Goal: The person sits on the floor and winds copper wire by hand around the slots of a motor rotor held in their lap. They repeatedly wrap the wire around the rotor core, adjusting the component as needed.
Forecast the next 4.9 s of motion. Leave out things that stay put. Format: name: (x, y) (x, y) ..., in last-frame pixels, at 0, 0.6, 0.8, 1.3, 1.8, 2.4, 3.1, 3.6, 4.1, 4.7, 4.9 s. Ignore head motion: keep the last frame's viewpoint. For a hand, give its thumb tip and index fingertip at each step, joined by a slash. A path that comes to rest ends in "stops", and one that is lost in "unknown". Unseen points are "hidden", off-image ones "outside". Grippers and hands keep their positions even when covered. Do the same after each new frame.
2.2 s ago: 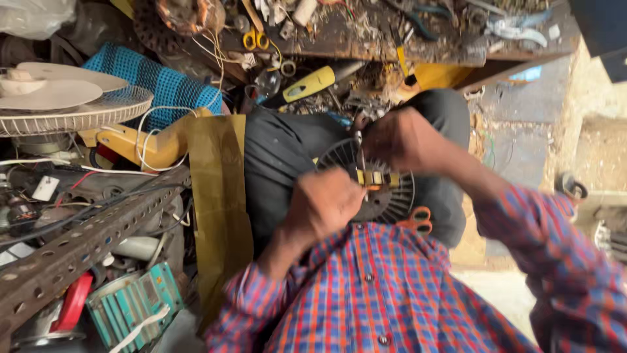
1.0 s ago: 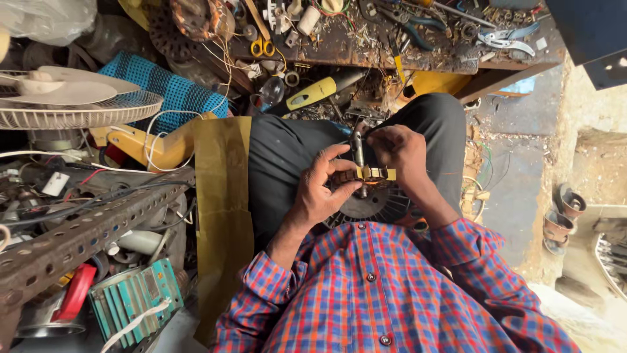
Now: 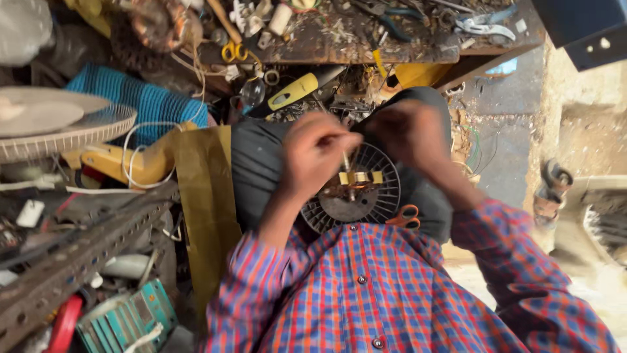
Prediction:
left hand: (355, 144)/(345, 140) (336, 180)/(333, 177) (373, 156)/(367, 146) (372, 151)/(361, 146) (346, 160)/(340, 160) (361, 167)/(351, 164) (369, 154)/(360, 146) (369, 150)/(356, 148) (345, 177)/(340, 179) (344, 158)/(335, 161) (371, 153)/(363, 145)
right hand: (374, 126)/(374, 122) (371, 142)/(368, 137) (406, 166)/(394, 163) (383, 137)/(383, 135) (371, 140)/(366, 137) (369, 134)/(369, 129) (404, 148)/(390, 154) (381, 130)/(379, 125) (370, 145)/(366, 137) (372, 139)/(373, 132) (399, 193)/(387, 193)

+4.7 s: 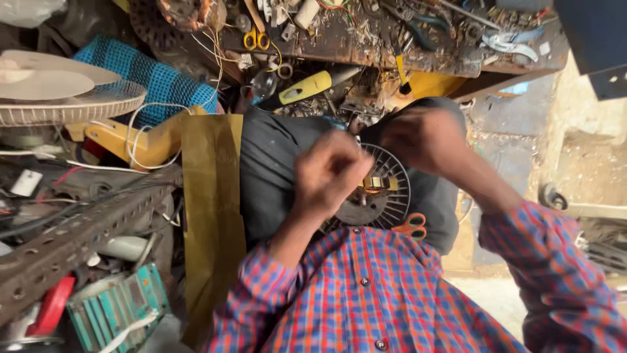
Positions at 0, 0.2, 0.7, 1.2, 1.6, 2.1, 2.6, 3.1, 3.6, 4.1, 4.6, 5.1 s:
left hand: (361, 163)/(351, 165) (386, 161)/(379, 152) (390, 157)/(380, 146) (387, 153)/(374, 151) (364, 207)/(353, 201) (372, 199)/(373, 186) (398, 157)/(390, 149) (362, 188)/(357, 184) (362, 216)/(359, 210) (375, 167)/(372, 158) (387, 162)/(379, 152) (386, 162)/(380, 152)
right hand: (388, 146)/(390, 140) (409, 204)/(396, 202) (407, 166)/(400, 163) (396, 142)/(397, 139) (382, 170)/(373, 161) (395, 210)/(383, 199) (416, 143)/(418, 138) (379, 149)/(378, 144) (387, 191)/(374, 178) (400, 225)/(386, 215) (398, 214)/(381, 207) (410, 190)/(399, 186)

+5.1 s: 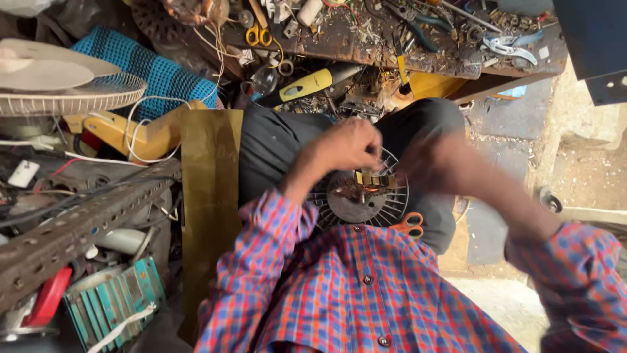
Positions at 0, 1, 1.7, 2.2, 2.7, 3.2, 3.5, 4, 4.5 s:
left hand: (387, 162)/(381, 151) (361, 179)/(354, 179) (389, 151)/(372, 145) (367, 173)/(357, 172) (358, 197)/(354, 196) (355, 197)/(352, 193) (391, 160)/(384, 148) (374, 162)/(366, 161) (361, 189)/(349, 190)
right hand: (409, 190)/(399, 186) (380, 157)/(377, 150) (399, 141)/(402, 137) (384, 146)/(381, 138) (383, 168)/(370, 154) (387, 198)/(379, 186) (403, 169)/(397, 161) (389, 142)/(386, 135) (380, 153)/(372, 145)

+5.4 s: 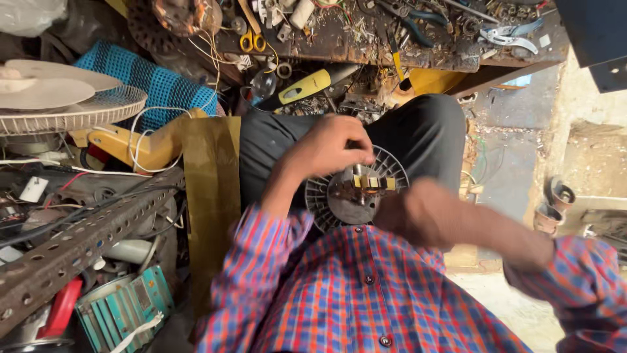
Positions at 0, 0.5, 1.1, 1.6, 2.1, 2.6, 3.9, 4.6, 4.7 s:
left hand: (384, 158)/(380, 148) (378, 168)/(372, 154) (380, 169)/(374, 158) (388, 158)/(372, 153) (363, 175)/(355, 176) (359, 203)/(356, 201) (357, 190)/(355, 183) (394, 159)/(380, 145) (377, 166)/(373, 154)
right hand: (407, 207)/(402, 204) (409, 183)/(402, 172) (415, 167)/(412, 154) (398, 139)/(394, 130) (382, 151)/(381, 147) (381, 179)/(372, 170) (379, 160)/(371, 155) (417, 153)/(411, 151) (409, 208)/(400, 205)

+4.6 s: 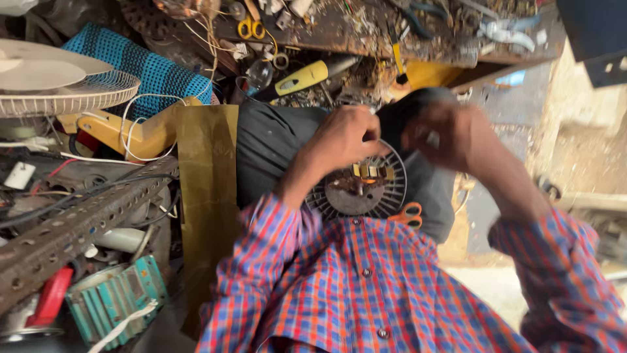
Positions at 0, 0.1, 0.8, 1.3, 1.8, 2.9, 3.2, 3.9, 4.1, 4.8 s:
left hand: (391, 153)/(378, 138) (374, 159)/(371, 148) (372, 147)/(367, 141) (379, 157)/(370, 148) (391, 149)/(373, 141) (354, 173)/(350, 172) (382, 148)/(379, 139) (372, 173)/(371, 164) (356, 181)/(349, 185) (382, 144)/(371, 139)
right hand: (412, 147)/(407, 145) (403, 201)/(395, 198) (393, 212)/(383, 207) (396, 179)/(393, 168) (404, 129)/(402, 125) (374, 142)/(372, 135) (400, 200)/(388, 194) (402, 202)/(384, 191) (377, 145)/(371, 138) (394, 128)/(393, 124)

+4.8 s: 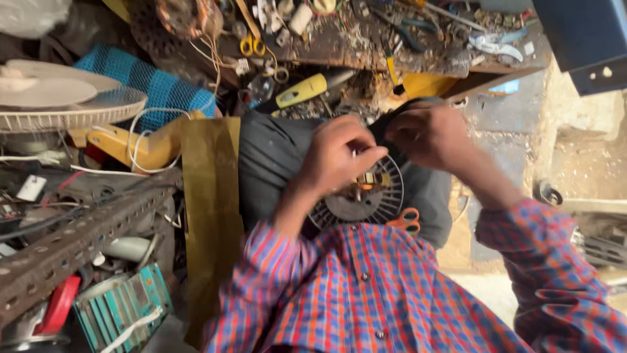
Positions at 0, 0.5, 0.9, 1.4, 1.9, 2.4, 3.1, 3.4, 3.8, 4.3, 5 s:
left hand: (378, 155)/(367, 150) (347, 172)/(340, 172) (360, 190)/(358, 186) (374, 157)/(371, 150) (377, 162)/(373, 152) (384, 156)/(373, 150) (381, 160)/(372, 149) (361, 205)/(360, 197) (373, 160)/(368, 155) (385, 149)/(366, 144) (366, 212)/(360, 205)
right hand: (390, 139)/(388, 135) (375, 148)/(372, 143) (387, 201)/(374, 191) (395, 221)/(377, 209) (406, 192)/(398, 184) (394, 140)/(396, 134) (404, 183)/(388, 173) (377, 193)/(366, 185) (406, 204)/(406, 194) (399, 143)/(397, 141) (386, 190)/(372, 177)

